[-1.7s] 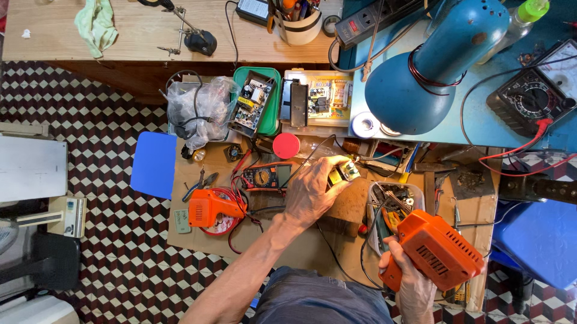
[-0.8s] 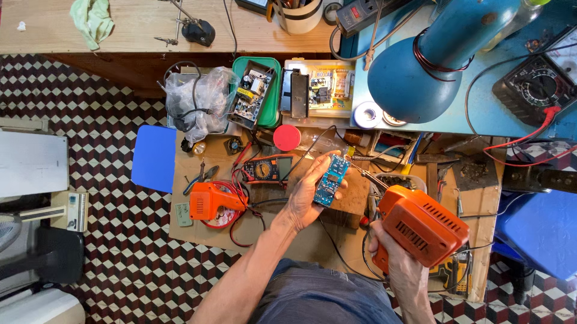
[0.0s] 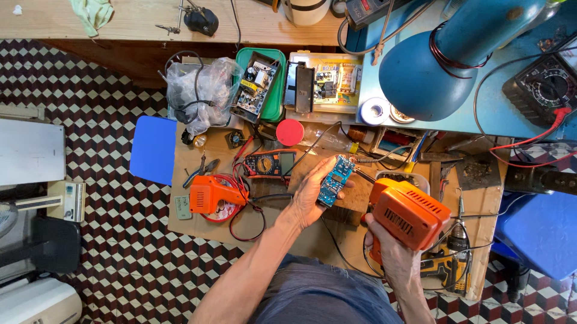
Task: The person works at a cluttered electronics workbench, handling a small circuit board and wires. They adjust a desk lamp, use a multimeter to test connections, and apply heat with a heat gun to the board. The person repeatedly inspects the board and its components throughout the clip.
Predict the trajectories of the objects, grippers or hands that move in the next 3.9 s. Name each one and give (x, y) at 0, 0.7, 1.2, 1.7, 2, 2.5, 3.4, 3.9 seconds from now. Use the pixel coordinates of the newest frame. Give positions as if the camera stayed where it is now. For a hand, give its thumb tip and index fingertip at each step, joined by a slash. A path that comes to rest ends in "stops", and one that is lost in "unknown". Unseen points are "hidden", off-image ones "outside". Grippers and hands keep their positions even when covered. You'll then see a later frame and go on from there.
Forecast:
small blue circuit board: (335, 181) (335, 182) (335, 182) (335, 184) (326, 188) (323, 188) (330, 182) (330, 182)
orange soldering gun: (406, 214) (406, 214) (403, 215) (401, 217) (438, 208) (451, 168) (402, 222) (393, 216)
left hand: (330, 160)/(344, 160) (332, 161)/(344, 158) (332, 162)/(343, 159) (331, 163)/(342, 164) (322, 168)/(335, 166) (319, 168)/(335, 166) (323, 161)/(342, 162) (323, 162)/(343, 163)
right hand: (370, 218)/(374, 213) (372, 218)/(372, 213) (369, 219)/(378, 207) (367, 221)/(377, 208) (394, 205)/(399, 201) (409, 169)/(423, 160) (364, 225)/(373, 218) (359, 221)/(377, 208)

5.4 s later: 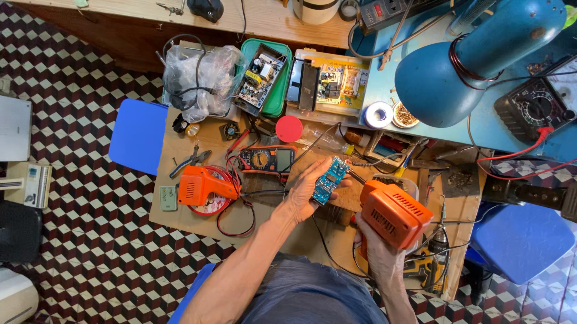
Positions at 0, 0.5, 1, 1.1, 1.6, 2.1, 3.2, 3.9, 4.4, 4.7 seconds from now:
orange soldering gun: (392, 214) (391, 214) (391, 216) (391, 216) (401, 221) (399, 222) (400, 219) (399, 219) (399, 219) (404, 223)

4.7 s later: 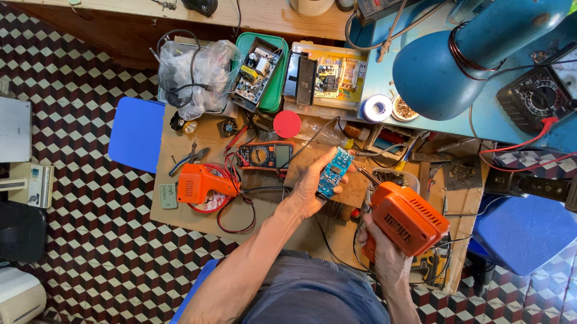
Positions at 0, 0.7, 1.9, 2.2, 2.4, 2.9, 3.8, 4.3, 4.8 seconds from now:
orange soldering gun: (406, 220) (405, 220) (397, 212) (395, 211) (395, 210) (395, 211) (399, 212) (421, 226) (415, 228)
left hand: (332, 148)/(349, 155) (332, 150)/(349, 155) (325, 155)/(338, 158) (326, 154)/(338, 156) (327, 155)/(338, 156) (328, 157)/(339, 155) (333, 158)/(338, 157) (343, 180)/(335, 158) (332, 167)/(327, 153)
right hand: (369, 218)/(373, 213) (368, 220)/(371, 215) (361, 215)/(369, 207) (361, 214)/(371, 205) (361, 214)/(373, 204) (361, 214)/(369, 205) (364, 214)/(368, 208) (386, 222)/(387, 214) (377, 226)/(380, 212)

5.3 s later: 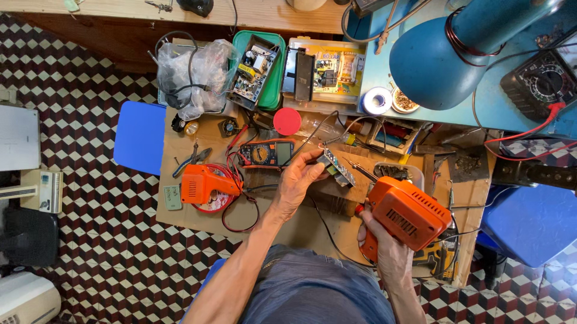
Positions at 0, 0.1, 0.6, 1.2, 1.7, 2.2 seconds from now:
small blue circuit board: (336, 167) (336, 169) (340, 174) (341, 186) (348, 176) (348, 174)
orange soldering gun: (405, 214) (408, 212) (402, 197) (400, 204) (405, 193) (404, 192)
left hand: (319, 166)/(323, 153) (317, 168)/(321, 155) (315, 172)/(323, 163) (314, 185)/(321, 179) (322, 179)/(326, 173) (322, 176)/(327, 171)
right hand: (368, 214)/(371, 203) (370, 209)/(373, 198) (367, 193)/(370, 179) (367, 199)/(369, 189) (370, 188)/(375, 176) (370, 187)/(377, 174)

